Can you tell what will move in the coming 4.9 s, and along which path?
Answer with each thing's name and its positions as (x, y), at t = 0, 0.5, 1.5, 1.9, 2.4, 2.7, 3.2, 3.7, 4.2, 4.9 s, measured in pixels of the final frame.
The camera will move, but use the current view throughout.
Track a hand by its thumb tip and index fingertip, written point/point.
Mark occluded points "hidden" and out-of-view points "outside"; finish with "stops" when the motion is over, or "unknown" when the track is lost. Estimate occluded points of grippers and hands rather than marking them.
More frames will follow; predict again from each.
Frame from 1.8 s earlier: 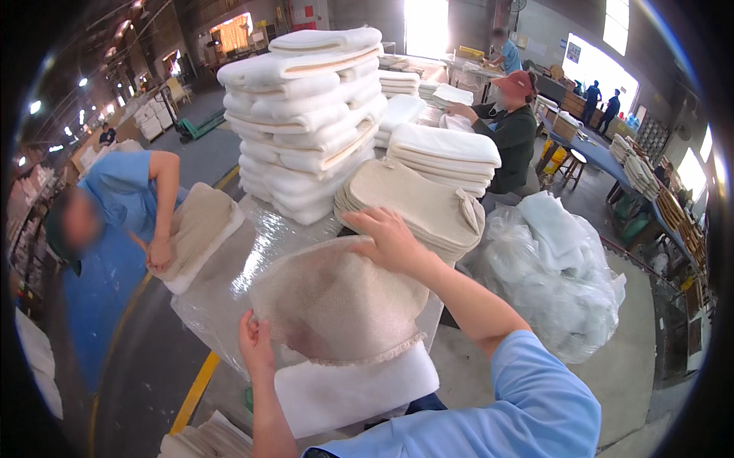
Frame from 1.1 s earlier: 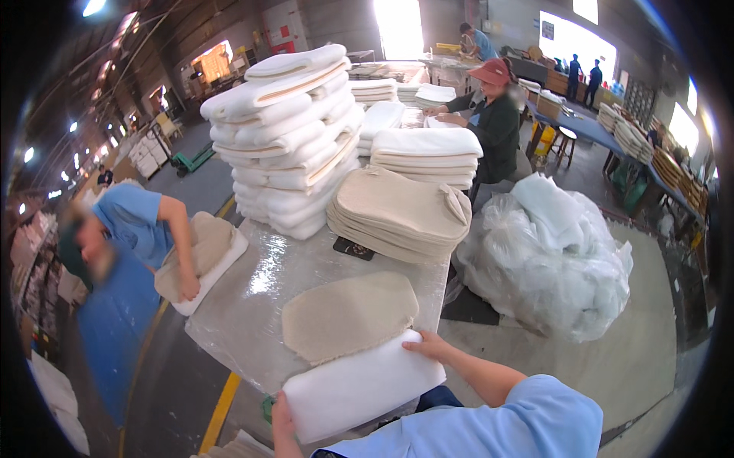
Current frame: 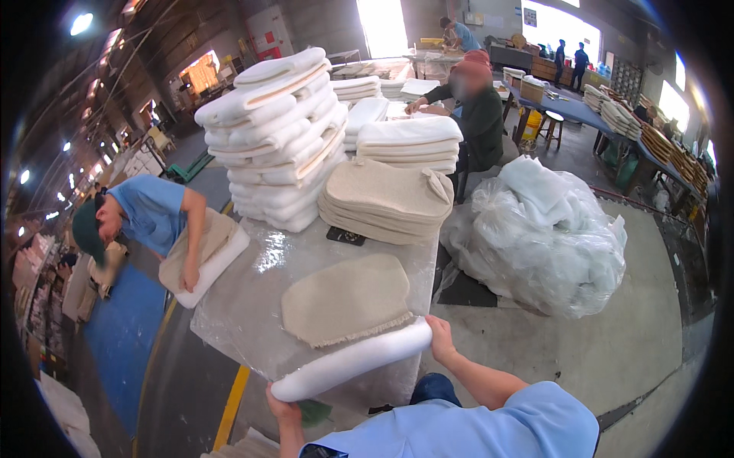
beige fabric cushion cover: (346, 299) (346, 299) (337, 303) (337, 300) (345, 296) (356, 313) (357, 311) (358, 311) (364, 308) (337, 301)
white padded cushion insert: (352, 360) (368, 376) (358, 389) (353, 388) (361, 381) (363, 385) (364, 383) (367, 379) (383, 377) (379, 383)
left hand: (264, 383)/(275, 375) (316, 394)/(309, 373) (354, 413)/(356, 389) (355, 405)/(357, 388) (356, 407)/(360, 387) (354, 409)/(357, 386) (351, 411)/(355, 389) (341, 406)/(347, 385) (353, 402)/(348, 378) (271, 302)/(294, 290)
right hand: (426, 318)/(417, 327) (438, 342)/(428, 347) (374, 347)/(364, 323) (354, 336)/(348, 327) (342, 312)/(345, 306) (358, 351)/(357, 336) (354, 351)/(355, 341) (354, 355)/(351, 345) (350, 345)/(348, 341) (331, 339)/(322, 333)

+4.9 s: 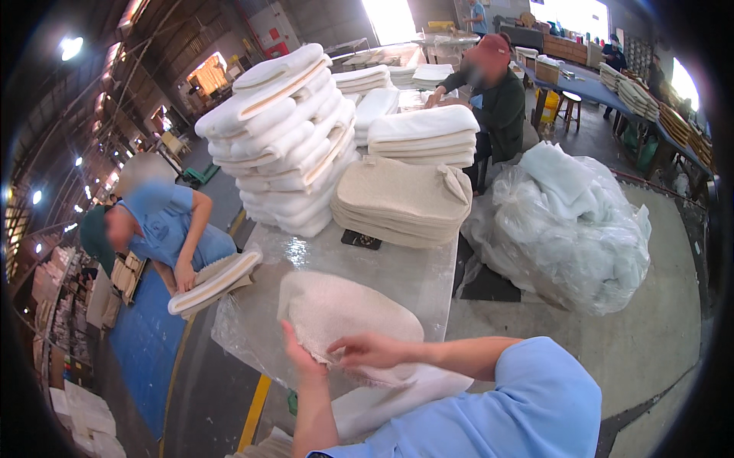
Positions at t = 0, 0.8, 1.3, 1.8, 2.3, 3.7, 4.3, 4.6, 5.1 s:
beige fabric cushion cover: (347, 321) (379, 319) (356, 315) (341, 311) (321, 306) (440, 295) (439, 274) (436, 286) (438, 296)
left hand: (281, 322)/(305, 307) (324, 339)/(341, 317) (287, 338)/(308, 320) (282, 335)/(304, 320) (267, 316)/(289, 292) (389, 408)/(384, 380) (362, 302)/(366, 292) (353, 296)/(359, 288) (375, 316)/(385, 308)
right hand: (343, 357)/(335, 350) (433, 284)/(424, 280) (269, 230)/(259, 206) (159, 237)/(143, 202) (310, 172)/(302, 139) (439, 234)/(438, 227) (503, 244)/(501, 235) (493, 272)/(487, 262) (482, 261)/(476, 252)

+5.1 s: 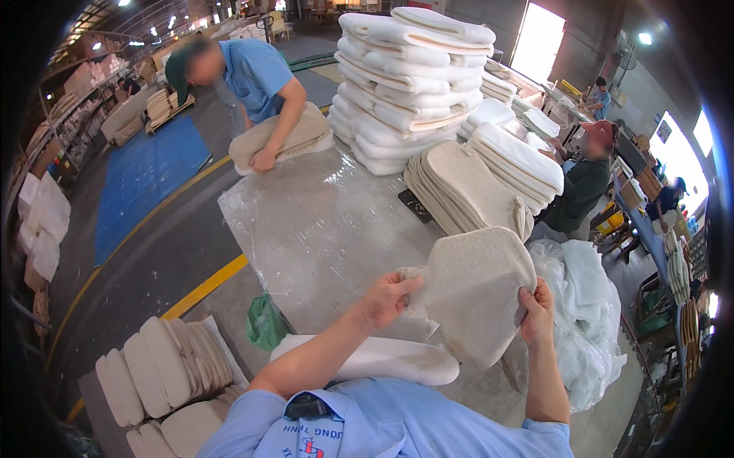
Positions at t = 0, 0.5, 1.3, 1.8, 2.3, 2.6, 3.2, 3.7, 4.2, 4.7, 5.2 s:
beige fabric cushion cover: (476, 292) (484, 362) (367, 342) (346, 337) (334, 325) (342, 324) (349, 344) (345, 348) (341, 347) (344, 351) (367, 362)
left hand: (418, 274)/(427, 273) (412, 334)/(436, 324) (309, 362)/(321, 347) (284, 352)/(295, 343) (279, 334)/(289, 330) (284, 333)/(292, 331) (293, 350)/(289, 336) (302, 346)/(298, 327) (302, 344)/(302, 331) (282, 349)/(285, 342) (324, 340)/(343, 334)
right hand: (523, 289)/(522, 279) (581, 331)/(559, 329) (323, 357)/(335, 356) (283, 340)/(292, 342) (272, 331)/(281, 333) (282, 328)/(289, 331) (291, 318)/(294, 312) (431, 382)/(410, 360) (424, 359)/(418, 345) (417, 376)/(414, 364) (414, 388)/(417, 375)

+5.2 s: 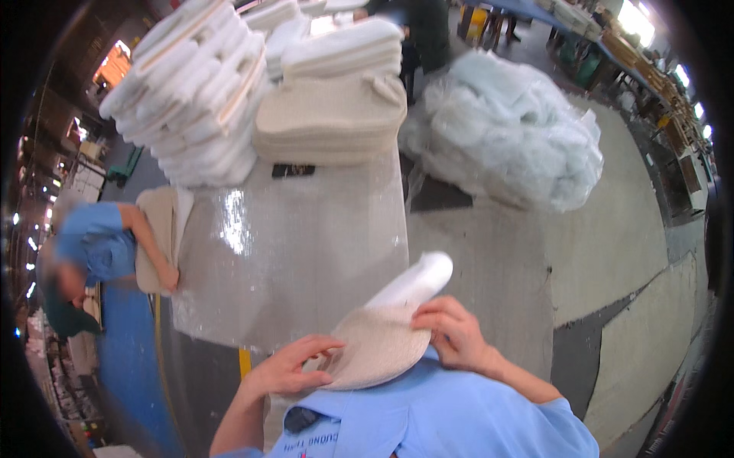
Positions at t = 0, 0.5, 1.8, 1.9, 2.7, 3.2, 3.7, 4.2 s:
beige fabric cushion cover: (369, 349) (366, 354) (358, 368) (360, 367) (369, 358) (365, 346) stops
left hand: (323, 365)/(332, 343) (337, 351)/(351, 338) (367, 318)/(368, 327) (377, 321)/(371, 334) (407, 328)/(407, 325) (405, 319)/(401, 320) (414, 333)/(395, 325) (414, 336)/(394, 326)
right hand: (429, 330)/(417, 323) (423, 338)/(413, 334) (421, 363)/(411, 363) (422, 361)/(410, 363) (441, 328)/(426, 287) (414, 337)/(410, 331) (420, 330)/(419, 326) (421, 331)/(419, 324)

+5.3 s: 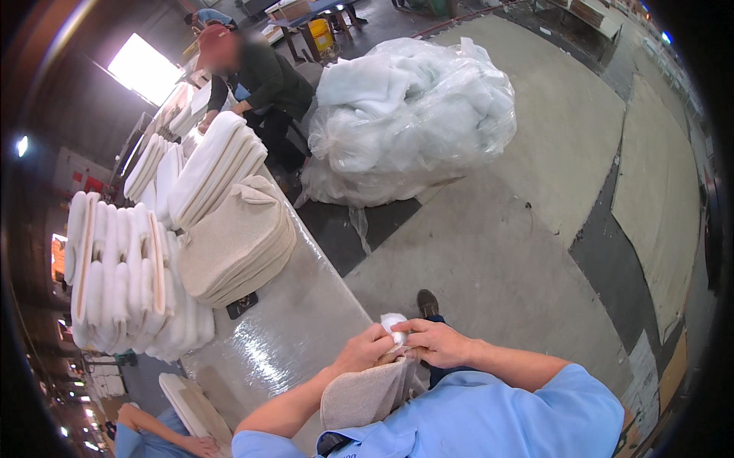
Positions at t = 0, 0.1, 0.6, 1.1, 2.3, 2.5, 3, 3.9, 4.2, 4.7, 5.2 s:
beige fabric cushion cover: (367, 393) (366, 385) (363, 381) (363, 381) (372, 385) (374, 373) (371, 379) (391, 367) (396, 366) (413, 358) (406, 382)
left hand: (401, 355)/(390, 349) (402, 345)/(390, 344) (387, 335)/(391, 326) (386, 339)/(387, 338) (403, 333)/(407, 338) (400, 323)/(403, 332) (400, 330)/(396, 331) (406, 316)/(403, 322) (413, 311)/(408, 320) (411, 310)/(411, 322) (392, 331)/(394, 341)
right hand: (407, 355)/(407, 350) (408, 346)/(408, 343) (397, 340)/(399, 343) (396, 340)/(395, 344) (412, 328)/(410, 335) (405, 321)/(407, 329) (404, 325)/(403, 326) (411, 312)/(406, 320) (415, 302)/(401, 312) (410, 309)/(417, 319) (399, 317)/(399, 336)

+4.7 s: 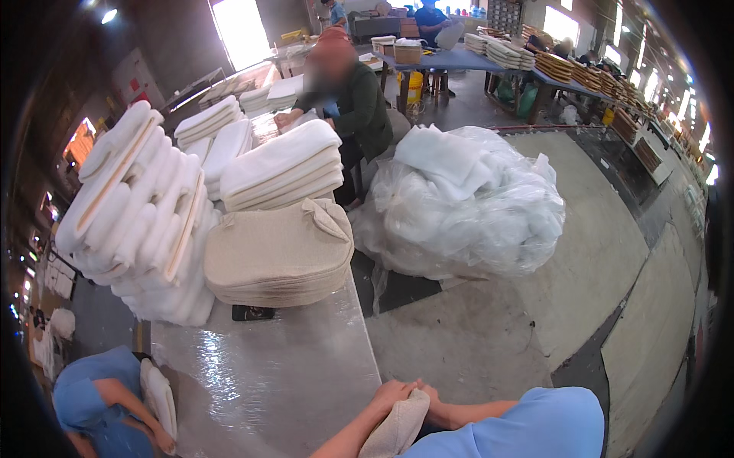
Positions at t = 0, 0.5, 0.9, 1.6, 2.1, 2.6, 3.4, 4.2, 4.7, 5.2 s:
beige fabric cushion cover: (396, 425) (385, 445) (378, 448) (385, 432) (387, 429) (386, 431) (388, 430) (393, 431) (387, 435) (399, 438)
left hand: (418, 384)/(409, 394) (393, 397)/(388, 405) (387, 400)/(384, 406) (387, 390)/(385, 398) (387, 390)/(385, 396) (357, 426)/(364, 431) (358, 414)/(355, 418) (361, 405)/(361, 413) (398, 389)/(394, 400) (389, 388)/(391, 393)
right hand: (408, 382)/(407, 392) (400, 386)/(390, 402) (393, 387)/(389, 402) (387, 385)/(389, 396) (383, 383)/(385, 395) (386, 381)/(384, 398) (388, 381)/(385, 397) (388, 385)/(387, 395) (381, 383)/(381, 392) (386, 390)/(384, 395)

